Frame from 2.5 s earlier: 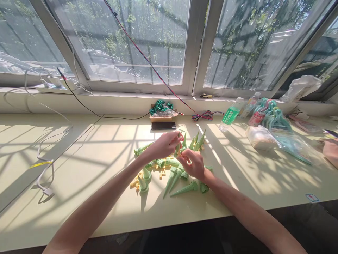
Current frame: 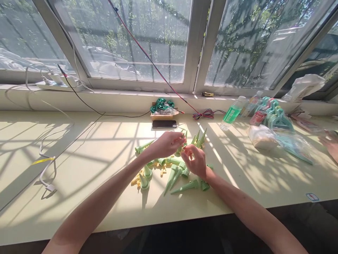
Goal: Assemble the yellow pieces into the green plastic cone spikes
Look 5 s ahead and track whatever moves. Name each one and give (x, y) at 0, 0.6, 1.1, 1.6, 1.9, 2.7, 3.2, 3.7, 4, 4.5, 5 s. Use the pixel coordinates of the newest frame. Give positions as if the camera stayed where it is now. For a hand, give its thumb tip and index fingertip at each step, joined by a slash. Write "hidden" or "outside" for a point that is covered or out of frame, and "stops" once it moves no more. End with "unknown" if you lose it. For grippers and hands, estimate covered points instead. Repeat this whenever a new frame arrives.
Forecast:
green plastic cone spike: (183, 145) (185, 150) (198, 141) (208, 147) (204, 150) (204, 148) (204, 148) (204, 148) (204, 148) (204, 148) hidden
green plastic cone spike: (203, 183) (203, 183) (203, 183) (203, 183) (203, 183) (203, 183) (203, 183) (202, 183) (202, 184) (195, 168) (195, 160)
small yellow plastic piece: hidden hidden hidden (189, 155) (188, 154) (188, 155) (187, 153) (187, 153) (188, 153) (187, 153) (187, 146)
left hand: (186, 140)/(180, 147) (190, 144)/(190, 145) (190, 149)/(182, 155) (194, 160)/(188, 164) (194, 160)/(187, 164) (194, 160)/(188, 163) (192, 158)/(187, 161) (193, 159)/(188, 161) (192, 158)/(188, 161) (192, 157)/(187, 160) (190, 147)/(187, 152)
right hand: (181, 153)/(184, 153) (182, 153)/(185, 156) (195, 143)/(197, 144) (208, 144)/(212, 150) (205, 146)/(210, 152) (215, 143)/(216, 153) (199, 158)/(202, 161) (201, 174)/(205, 176) (200, 174)/(201, 173) (197, 165)/(190, 160) (186, 152)/(185, 147)

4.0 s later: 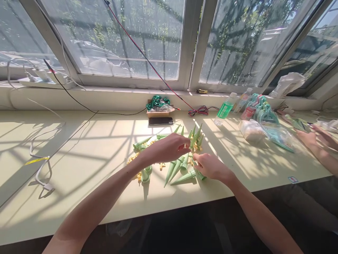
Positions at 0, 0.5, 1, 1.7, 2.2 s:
green plastic cone spike: (199, 173) (192, 158) (193, 151) (194, 137) (180, 133)
left hand: (189, 150)/(185, 153) (189, 149)/(184, 153) (187, 140)/(184, 145) (186, 150)/(185, 144) (178, 141)/(174, 135)
right hand: (197, 166)/(198, 165) (193, 157)/(187, 153) (183, 145)/(182, 141) (188, 145)/(189, 142) (179, 172)/(185, 168)

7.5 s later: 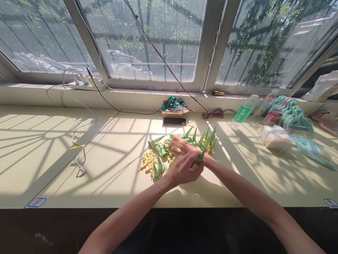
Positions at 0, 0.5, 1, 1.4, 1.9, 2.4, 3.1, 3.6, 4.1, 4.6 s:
green plastic cone spike: (199, 159) (189, 142) (185, 138) (185, 139) (185, 140) (186, 140) (187, 141) (190, 142) (191, 144) (186, 141)
small yellow plastic valve: hidden (197, 139) (197, 141) (198, 143) (197, 146) stops
left hand: (201, 162)/(203, 156) (193, 149)/(191, 144) (191, 145)/(187, 144) (192, 145)/(187, 145) (192, 143)/(186, 146) (194, 146)/(188, 147) (193, 147)/(187, 147) (195, 149)/(191, 145) (198, 152)/(193, 146) (194, 147)/(189, 143)

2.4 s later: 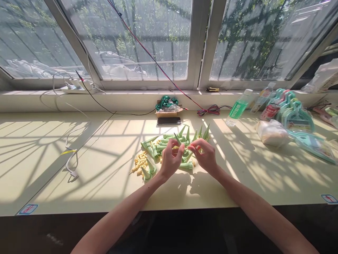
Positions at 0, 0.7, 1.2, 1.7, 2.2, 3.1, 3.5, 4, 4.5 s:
left hand: (185, 146)/(180, 148) (185, 148)/(179, 148) (187, 150)/(183, 146) (190, 152)/(185, 146) (186, 148)/(181, 144) stops
right hand: (190, 147)/(191, 150) (188, 147)/(192, 151) (188, 145)/(195, 153) (190, 145)/(197, 153) (189, 146)/(191, 152) (186, 150)/(190, 154) (187, 148)/(194, 156) (188, 147)/(197, 156) (187, 147)/(190, 153)

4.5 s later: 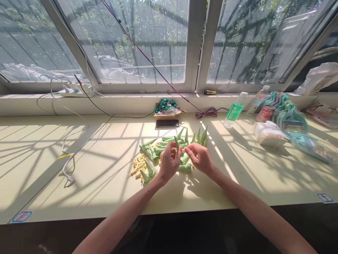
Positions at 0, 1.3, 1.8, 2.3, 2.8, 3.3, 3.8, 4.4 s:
green plastic cone spike: (177, 144) (178, 146) (178, 147) stops
left hand: (183, 149)/(180, 148) (184, 150)/(182, 149) (184, 152)/(182, 149) (184, 152)/(182, 150) (189, 157)/(184, 149) (190, 157)/(184, 149) (188, 153)/(184, 149) (187, 152)/(183, 149)
right hand: (186, 149)/(189, 155) (186, 150)/(190, 156) (186, 150)/(193, 158) (187, 150)/(195, 158) (188, 148)/(198, 159) (188, 149)/(197, 159) (191, 148)/(194, 160) (191, 148)/(193, 161)

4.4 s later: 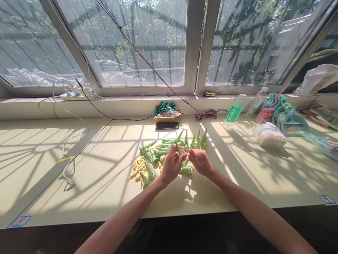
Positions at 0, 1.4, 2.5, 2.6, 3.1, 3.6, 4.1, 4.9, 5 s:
left hand: (187, 154)/(183, 151) (181, 150)/(180, 151) (186, 157)/(184, 153) (185, 156)/(184, 152) (184, 153)/(182, 149) (183, 152)/(181, 149) (183, 152)/(181, 149) (183, 154)/(182, 150) (184, 156)/(182, 151)
right hand: (191, 150)/(194, 163) (185, 154)/(191, 160) (188, 150)/(197, 160) (188, 150)/(194, 158) (186, 153)/(184, 149) (186, 153)/(183, 150) (186, 153)/(182, 152) (186, 152)/(184, 154) (186, 152)/(185, 154)

